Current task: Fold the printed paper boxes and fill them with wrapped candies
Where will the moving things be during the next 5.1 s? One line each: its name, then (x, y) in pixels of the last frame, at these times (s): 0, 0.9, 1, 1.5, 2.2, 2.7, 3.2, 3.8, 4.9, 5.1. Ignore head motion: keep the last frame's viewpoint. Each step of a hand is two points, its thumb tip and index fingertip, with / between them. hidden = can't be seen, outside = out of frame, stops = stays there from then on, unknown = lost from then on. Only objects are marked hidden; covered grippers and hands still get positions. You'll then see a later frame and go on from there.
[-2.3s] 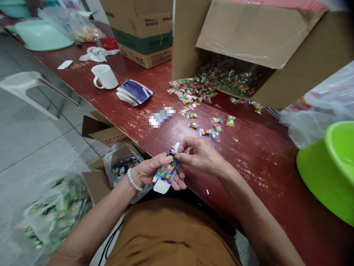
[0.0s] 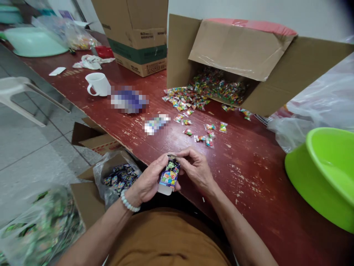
printed paper candy box: (169, 174) (166, 174) (169, 173) (168, 167) (167, 163) (175, 174) (171, 176) (168, 177) hidden hidden
wrapped colorful candy: (200, 138) (200, 138) (200, 138) (198, 137) (183, 157) hidden hidden hidden hidden hidden
left hand: (171, 156)/(178, 156) (171, 154)/(176, 151) (174, 156)/(177, 151) (170, 161)/(164, 150) (168, 170)/(169, 156) (183, 181)/(184, 170) (175, 160)/(181, 165) (165, 151)/(183, 155) (108, 149)/(111, 145) (132, 132)/(130, 126)
right hand: (176, 158)/(175, 159) (173, 161)/(169, 164) (175, 157)/(170, 158) (199, 139)/(194, 137) (189, 156)/(185, 156) (180, 165)/(174, 164) (176, 164)/(175, 158) (171, 164)/(174, 167) (172, 169)/(174, 157) (172, 171)/(172, 164)

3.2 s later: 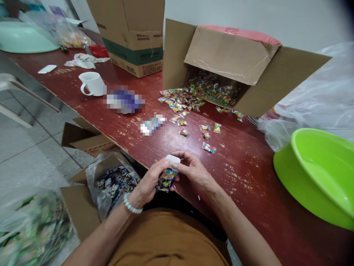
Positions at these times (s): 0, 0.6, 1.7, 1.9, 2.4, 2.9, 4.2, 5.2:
printed paper candy box: (153, 123) (153, 123) (153, 123) (153, 123) (152, 123) (168, 156) (169, 164) (165, 175)
left hand: (171, 159)/(178, 165) (161, 151)/(179, 155) (103, 150)/(106, 147) (128, 133)/(126, 127) (150, 130)/(143, 122) (162, 166)/(156, 153) (171, 165)/(162, 149) (165, 154)/(176, 154)
right hand: (172, 164)/(172, 158) (168, 163)/(171, 167) (168, 169)/(170, 157) (168, 171)/(168, 164) (170, 170)/(167, 167) (177, 149)/(178, 146) (176, 157)/(178, 150) (172, 160)/(172, 163)

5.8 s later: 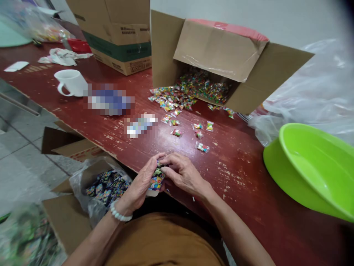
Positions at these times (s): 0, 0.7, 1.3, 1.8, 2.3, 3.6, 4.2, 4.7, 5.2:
printed paper candy box: (157, 179) (156, 164) (162, 170) (168, 177) (162, 179) hidden hidden hidden hidden
printed paper candy box: (141, 125) (141, 125) (141, 125) (141, 125) (141, 125) (141, 125) (141, 126) (156, 175) (156, 178)
wrapped colorful candy: (202, 148) (184, 152) (177, 159) hidden hidden hidden hidden hidden hidden
left hand: (160, 160)/(166, 155) (154, 155)/(147, 151) (161, 175)/(159, 160) (174, 184)/(180, 167) (164, 161)/(172, 168) (105, 157)/(100, 147) (140, 127)/(133, 124) (156, 181)/(167, 177) (159, 186)/(169, 184)
right hand: (164, 167)/(161, 167) (186, 152)/(186, 154) (183, 159)/(178, 161) (172, 161)/(169, 155) (168, 165)/(167, 156) (173, 164)/(174, 154) (175, 164)/(176, 156) (166, 160)/(164, 155) (165, 173)/(168, 151)

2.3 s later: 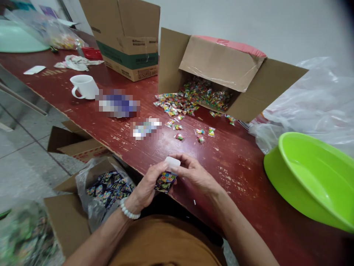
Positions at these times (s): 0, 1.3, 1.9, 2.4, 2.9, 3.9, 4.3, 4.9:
printed paper candy box: (147, 128) (147, 128) (146, 129) (161, 175) (161, 178) (170, 176) (170, 180) (168, 176)
left hand: (168, 162)/(175, 169) (113, 157)/(108, 146) (145, 130)/(139, 127) (161, 180)/(170, 178) (164, 184)/(172, 184) (170, 169)/(168, 160) (172, 170)/(167, 156) (168, 159)/(175, 156)
right hand: (173, 166)/(170, 158) (176, 166)/(177, 156) (177, 167)/(178, 159) (170, 161)/(168, 157) (170, 173)/(172, 153) (178, 161)/(176, 162) (176, 162)/(177, 162) (172, 162)/(173, 163)

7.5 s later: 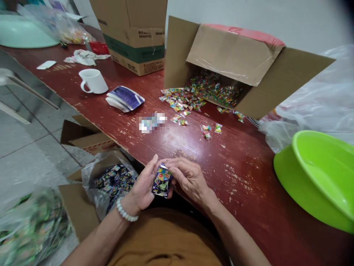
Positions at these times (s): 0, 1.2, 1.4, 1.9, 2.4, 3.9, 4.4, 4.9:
printed paper candy box: (152, 122) (152, 122) (151, 121) (160, 134) (169, 183) (173, 179) (171, 175) (170, 175)
left hand: (161, 156)/(176, 163) (124, 139)/(118, 130) (149, 126)/(142, 118) (159, 136)/(153, 136) (171, 193)/(182, 187) (175, 167)/(171, 155) (170, 156)/(182, 170) (174, 157)/(179, 155)
right hand: (170, 168)/(165, 170) (182, 161)/(182, 155) (181, 163)/(181, 159) (185, 157)/(187, 149) (175, 169)/(176, 150) (181, 162)/(180, 161) (176, 160)/(176, 163) (177, 164)/(174, 163)

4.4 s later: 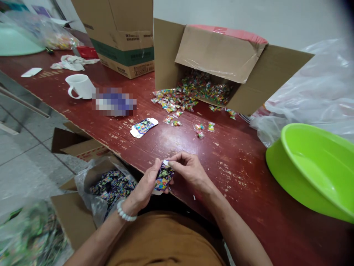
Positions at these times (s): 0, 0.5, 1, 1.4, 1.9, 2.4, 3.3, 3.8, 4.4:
printed paper candy box: (163, 178) (162, 178) (156, 173) (155, 175) (162, 178) (162, 178) (153, 183) (95, 181) hidden
wrapped colorful candy: (200, 134) (200, 134) (199, 135) (170, 164) (169, 166) hidden hidden hidden hidden
left hand: (161, 158)/(175, 171) (165, 159)/(172, 157) (158, 173)/(157, 164) (160, 178)/(160, 173) (168, 175)/(171, 169) (167, 166)/(171, 166) (154, 157)/(169, 158) unknown
right hand: (167, 162)/(168, 165) (169, 165)/(165, 165) (196, 135)/(199, 136) (173, 163)/(169, 163) (173, 158)/(173, 157) (164, 168)/(166, 162) (158, 172)/(157, 175) (172, 167)/(174, 157) (174, 167)/(173, 164)

